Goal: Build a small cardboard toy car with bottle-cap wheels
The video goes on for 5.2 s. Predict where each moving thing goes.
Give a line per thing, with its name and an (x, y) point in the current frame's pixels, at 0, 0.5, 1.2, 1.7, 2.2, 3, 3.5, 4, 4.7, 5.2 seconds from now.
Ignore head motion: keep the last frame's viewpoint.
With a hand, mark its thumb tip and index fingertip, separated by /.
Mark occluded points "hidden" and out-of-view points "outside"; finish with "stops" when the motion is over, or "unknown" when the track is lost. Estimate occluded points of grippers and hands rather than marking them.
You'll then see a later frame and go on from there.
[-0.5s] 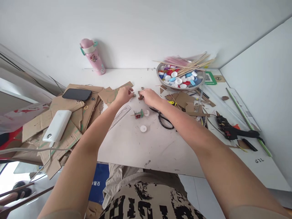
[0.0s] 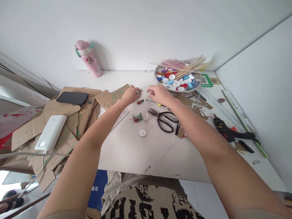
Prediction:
small grey metal motor: (138, 92) (142, 88) stops
cardboard scrap with white patch: (202, 141) (202, 141) (202, 141) (190, 143) (193, 146) stops
left hand: (137, 96)/(140, 93) (142, 93)/(143, 88) (142, 93)/(142, 89) (141, 90)/(143, 85) (137, 97)/(138, 91) (129, 108)/(129, 103) stops
right hand: (147, 96)/(143, 94) (159, 102)/(157, 100) (217, 128)/(213, 129) (182, 145)/(182, 128) (206, 140)/(198, 136) (184, 134)/(183, 137) (152, 97)/(147, 95) (145, 93)/(144, 90) (176, 108)/(172, 107) (174, 109)/(178, 103)

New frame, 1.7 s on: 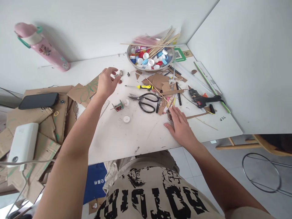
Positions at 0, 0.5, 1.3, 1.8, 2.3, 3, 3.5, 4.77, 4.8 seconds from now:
left hand: (117, 77)/(117, 71) (112, 85)/(111, 78) (107, 99)/(106, 93) (106, 99)/(106, 94) (107, 100)/(107, 94) stops
right hand: (165, 121)/(164, 106) (183, 111)/(177, 109) (165, 111)/(165, 113) (130, 82)/(125, 81) (123, 80)/(122, 78) (155, 88)/(152, 88) (155, 90)/(157, 84) (159, 84)/(162, 77) (157, 86)/(161, 76)

